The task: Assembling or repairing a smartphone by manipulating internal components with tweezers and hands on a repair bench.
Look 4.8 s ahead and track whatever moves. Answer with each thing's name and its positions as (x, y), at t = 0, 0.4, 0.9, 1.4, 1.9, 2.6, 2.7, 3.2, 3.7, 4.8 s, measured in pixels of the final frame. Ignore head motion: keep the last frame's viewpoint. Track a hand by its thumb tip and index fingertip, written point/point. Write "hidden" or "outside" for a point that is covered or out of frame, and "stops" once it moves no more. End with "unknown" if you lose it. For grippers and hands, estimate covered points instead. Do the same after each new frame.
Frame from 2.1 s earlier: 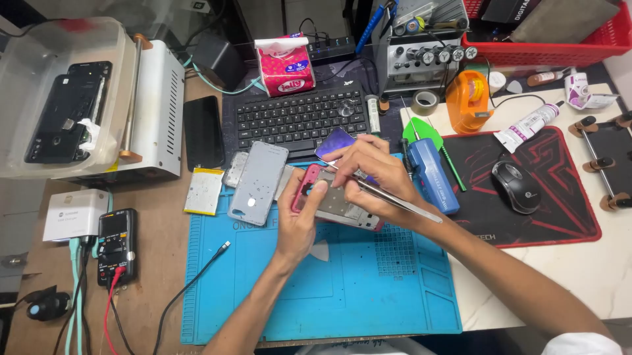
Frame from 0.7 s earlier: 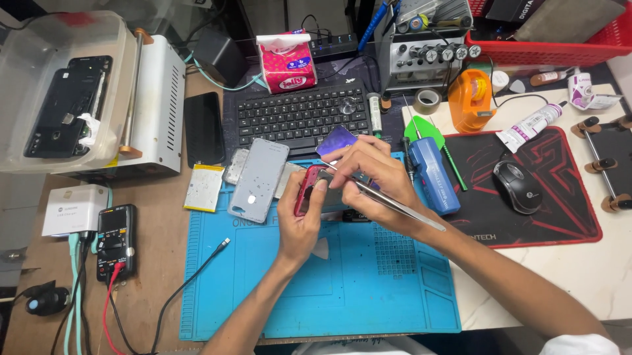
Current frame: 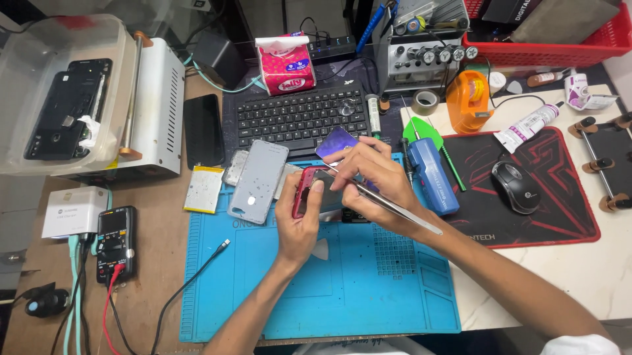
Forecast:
left hand: (316, 181)/(323, 179) (317, 183)/(322, 181) (302, 179)/(306, 181) (306, 177)/(308, 179) (319, 184)/(322, 186) (317, 180)/(320, 184) (310, 181)/(313, 183) stops

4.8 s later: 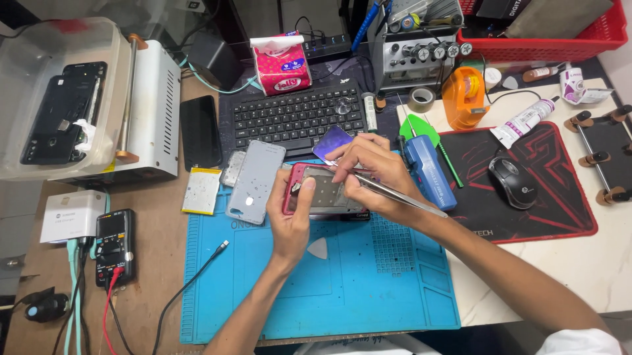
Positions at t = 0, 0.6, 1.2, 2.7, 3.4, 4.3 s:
pink phone frame with metal plate: (326, 191) (328, 193) (330, 194) (333, 201) (324, 213) (321, 223)
long metal tweezers: (390, 191) (388, 196) (389, 197) (391, 189) (393, 179) (402, 171)
left hand: (309, 182)/(312, 184) (311, 182)/(314, 186) (316, 183)/(319, 185) (312, 179)/(313, 182) (325, 180)/(314, 178) (323, 177)/(327, 175)
right hand: (343, 175)/(337, 183) (342, 178)/(335, 187) (340, 178)/(333, 188) (343, 175)/(334, 183) (346, 165)/(336, 170) (348, 167)/(343, 176)

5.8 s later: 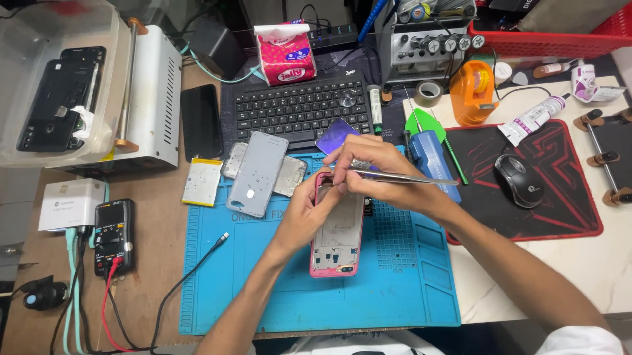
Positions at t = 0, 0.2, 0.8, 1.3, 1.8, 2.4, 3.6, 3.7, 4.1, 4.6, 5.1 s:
pink phone frame with metal plate: (337, 224) (336, 224) (336, 220) (327, 190) (281, 153) (268, 150) (274, 167) (274, 169) (287, 175) (305, 180) (309, 180)
long metal tweezers: (397, 177) (397, 177) (392, 171) (425, 146) (420, 156) (398, 186) (379, 202) (381, 199) (381, 201) (386, 204) (388, 201)
left hand: (344, 183)/(348, 187) (346, 187)/(350, 188) (353, 199)/(350, 196) (310, 180)/(316, 173) (272, 186)/(270, 142) (290, 178)/(280, 128) (308, 169)/(295, 137) (306, 168)/(291, 138) (320, 177)/(311, 147) (331, 185)/(330, 164) (297, 165)/(292, 132)
right hand: (342, 173)/(337, 181) (341, 177)/(337, 184) (344, 178)/(338, 185) (367, 143)/(364, 148) (366, 136)/(364, 138) (354, 162)/(346, 169) (343, 173)/(331, 186) (348, 171)/(337, 183) (343, 173)/(336, 185) (338, 177)/(335, 191) (345, 176)/(337, 184)

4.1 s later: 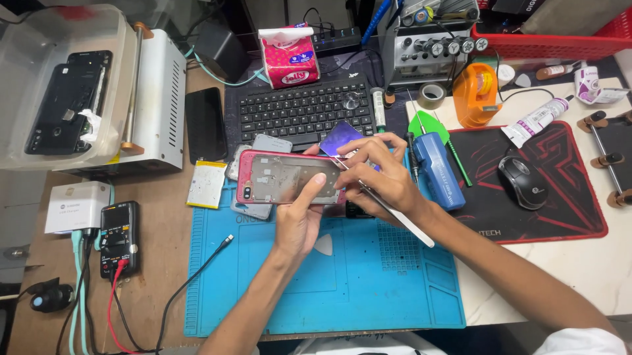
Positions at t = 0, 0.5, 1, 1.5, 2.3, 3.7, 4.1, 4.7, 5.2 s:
pink phone frame with metal plate: (291, 178) (309, 183) (313, 183) (335, 198) (336, 226) (333, 218) (296, 193) (278, 187) (295, 173)
long metal tweezers: (385, 204) (390, 206) (392, 204) (394, 202) (405, 190) (404, 179) (412, 169) (394, 187) (398, 196)
left hand: (324, 180)/(315, 151) (335, 187)/(334, 167) (301, 169)/(296, 136) (337, 183)/(331, 153) (366, 217)/(365, 190) (360, 201)/(360, 188) (293, 175)/(310, 141) (253, 173)/(250, 138) (285, 164)/(264, 124)
right hand: (347, 176)/(341, 188) (343, 180)/(340, 194) (350, 179)/(341, 187) (351, 176)/(343, 184) (351, 179)/(347, 189) (352, 169)/(346, 178) (362, 149)/(355, 152) (359, 159)/(353, 158) (351, 169)/(349, 172)

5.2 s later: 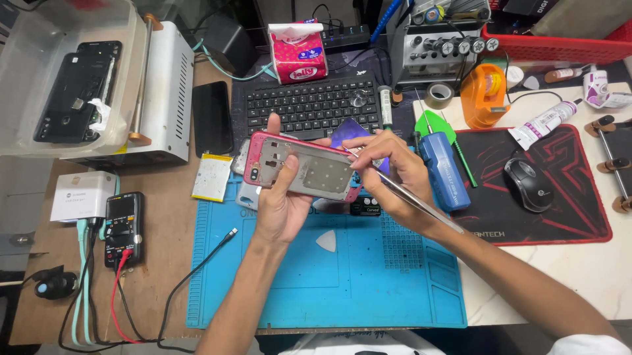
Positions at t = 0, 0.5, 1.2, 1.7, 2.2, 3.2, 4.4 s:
pink phone frame with metal plate: (302, 168) (304, 170) (284, 159) (282, 167) (283, 176) (310, 205) (310, 209)
long metal tweezers: (405, 193) (405, 194) (421, 175) (423, 177) (419, 180) (410, 185) (411, 189)
left hand: (292, 158)/(272, 118) (298, 163)/(276, 123) (253, 150)/(235, 115) (314, 168)/(293, 120) (319, 172)/(293, 127) (352, 190)/(318, 163) (352, 194)/(316, 168)
right hand: (359, 165)/(356, 168) (359, 166)/(355, 171) (374, 148)/(372, 148) (374, 150)/(374, 151) (369, 152)/(367, 153) (365, 155)/(359, 159) (367, 162)/(362, 167)

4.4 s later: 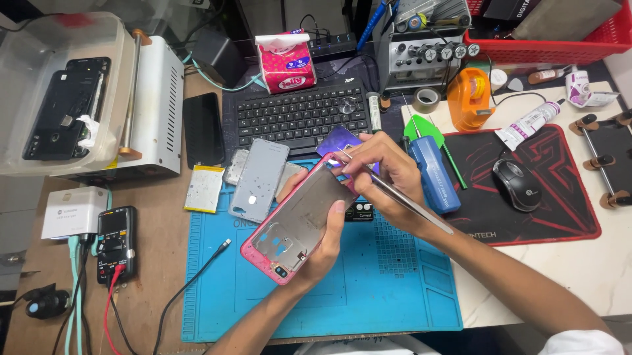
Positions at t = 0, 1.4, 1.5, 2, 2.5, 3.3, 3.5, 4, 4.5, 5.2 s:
pink phone frame with metal plate: (299, 218) (298, 218) (299, 218) (299, 216) (298, 217) (270, 212) (291, 200) (338, 184) (304, 177) (286, 170)
long metal tweezers: (398, 194) (403, 194) (403, 194) (407, 192) (400, 190) (390, 186) (405, 175) (427, 144) (408, 175) (405, 180)
left hand: (340, 201)/(303, 177) (340, 203)/(302, 176) (340, 201)/(302, 175) (340, 199)/(304, 172) (332, 198)/(295, 174) (307, 193)/(251, 173) (349, 200)/(271, 159) (290, 165)/(333, 154) (303, 170)/(293, 138) (277, 162)/(264, 131)
right hand: (354, 170)/(349, 174) (356, 170)/(354, 175) (354, 169)/(352, 176) (354, 166)/(352, 172) (352, 164)/(349, 168) (343, 173)/(343, 175) (357, 156)/(357, 158) (369, 127)/(370, 124) (353, 153)/(350, 156) (351, 163)/(346, 167)

